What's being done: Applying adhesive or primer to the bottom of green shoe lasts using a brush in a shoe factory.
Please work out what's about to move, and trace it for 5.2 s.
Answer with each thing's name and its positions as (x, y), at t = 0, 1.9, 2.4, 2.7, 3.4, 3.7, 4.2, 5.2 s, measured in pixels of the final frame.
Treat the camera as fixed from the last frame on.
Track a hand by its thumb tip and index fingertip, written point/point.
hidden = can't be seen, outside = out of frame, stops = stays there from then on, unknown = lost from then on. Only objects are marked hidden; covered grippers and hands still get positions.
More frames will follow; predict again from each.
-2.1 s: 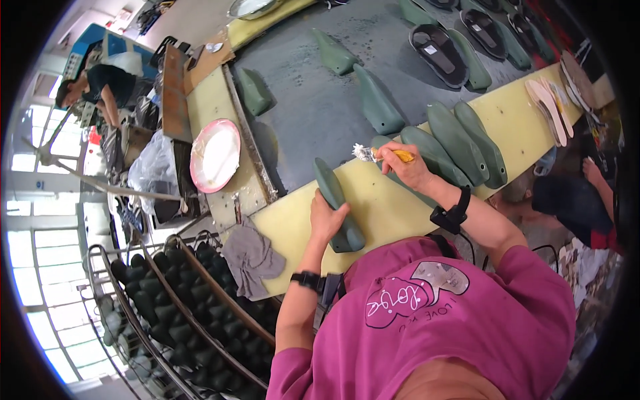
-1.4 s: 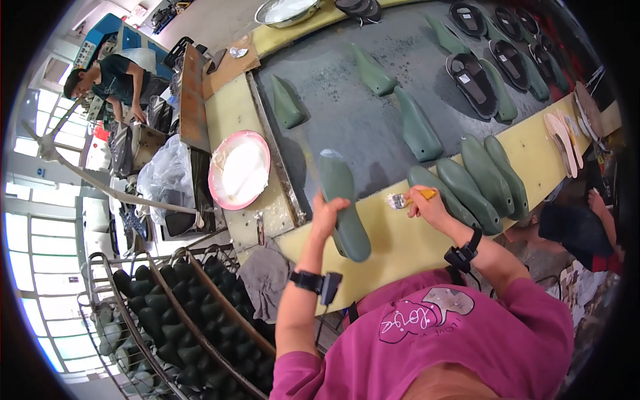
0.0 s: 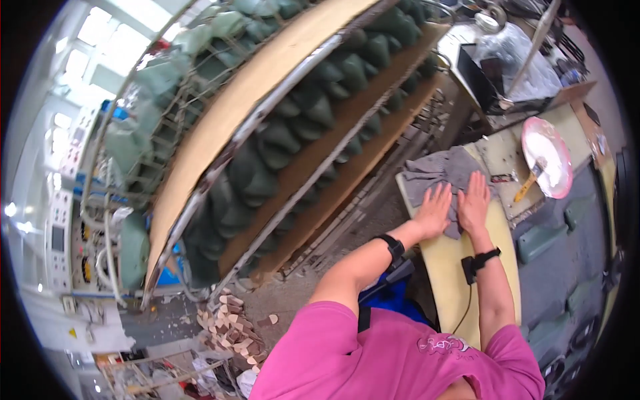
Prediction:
green shoe last: hidden (471, 313) (495, 319) (505, 312) stops
green shoe last: hidden (489, 334) (504, 343) (510, 341) (510, 341) (510, 341) (510, 341) hidden
green shoe last: hidden hidden hidden hidden hidden (214, 274) (427, 232) (468, 221)
green shoe last: hidden hidden hidden hidden (250, 179) (298, 222) (491, 269) (470, 256)
left hand: (449, 223)/(449, 193) (465, 303)/(466, 292) (486, 313)/(493, 300) (303, 246)/(295, 229) (220, 226)/(201, 214) (199, 287)/(195, 266) (372, 232)/(392, 230) (329, 255)/(340, 249)
right hand: (465, 194)/(475, 173) (483, 352)/(473, 339) (496, 345)/(486, 356) (384, 282)/(388, 275) (266, 189)/(265, 152) (335, 222)/(331, 206) (494, 289)/(478, 282) (352, 243)/(352, 216)

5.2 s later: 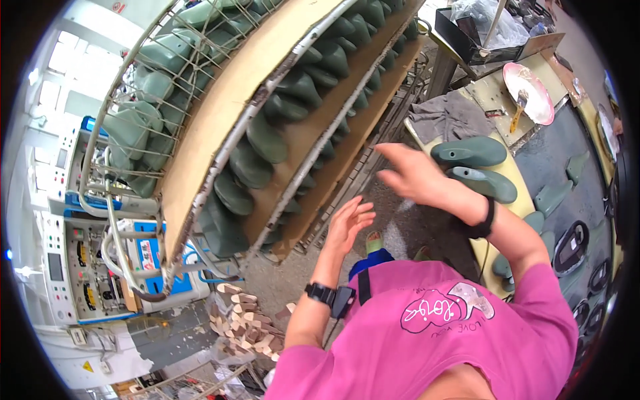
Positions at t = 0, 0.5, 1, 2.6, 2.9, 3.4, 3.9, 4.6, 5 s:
green shoe last: hidden hidden (444, 136) hidden hidden hidden hidden (510, 192) (509, 197)
green shoe last: hidden hidden hidden hidden hidden hidden (265, 220) (469, 194) (483, 175)
left hand: (356, 203)/(364, 198) (318, 241)/(326, 233) (376, 208)/(378, 200) (377, 217)/(372, 204) (343, 224)/(340, 218) (324, 238)/(315, 228) (303, 233)/(293, 216) (470, 198)/(463, 184) (461, 166)/(477, 147)
right hand: (386, 173)/(381, 147) (256, 188)/(241, 163) (500, 115)/(495, 105) (320, 174)/(307, 155) (250, 224)/(235, 200) (219, 260)/(206, 257) (301, 227)/(286, 217) (495, 226)/(501, 212) (516, 166)/(516, 156)

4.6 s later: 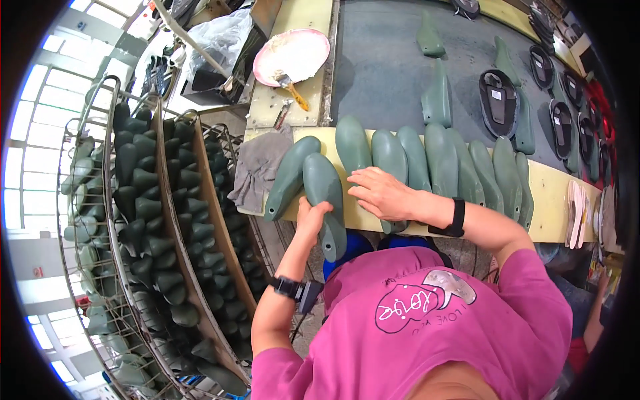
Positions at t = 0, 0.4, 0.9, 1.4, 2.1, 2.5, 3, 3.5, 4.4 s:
yellow-handled brush: (293, 91) (293, 91) (295, 72) (318, 53) (389, 71) (437, 109) (454, 132) (418, 116) (427, 117)
green shoe last: (290, 177) (298, 165) (275, 161) (278, 158) (327, 121) (369, 78) (351, 34) (368, 31) (368, 31)
green shoe last: (325, 203) (319, 177) (319, 177) (319, 177) (319, 177) (319, 177) (319, 177) (321, 161) (346, 99)
left hand: (327, 205)/(319, 195) (305, 185)/(297, 159) (286, 181)/(269, 160) (286, 180)/(273, 158) (334, 127)/(335, 110) (372, 78)/(367, 73) (349, 31)/(341, 23) (316, 191)/(320, 158) (350, 90)/(357, 86)
right hand: (364, 204)/(354, 192) (333, 134)/(323, 128) (294, 80)/(297, 76) (313, 54)/(323, 67) (387, 71)/(376, 77) (431, 111)/(424, 116) (459, 133)/(448, 138) (415, 121)/(405, 124) (425, 122)/(418, 126)

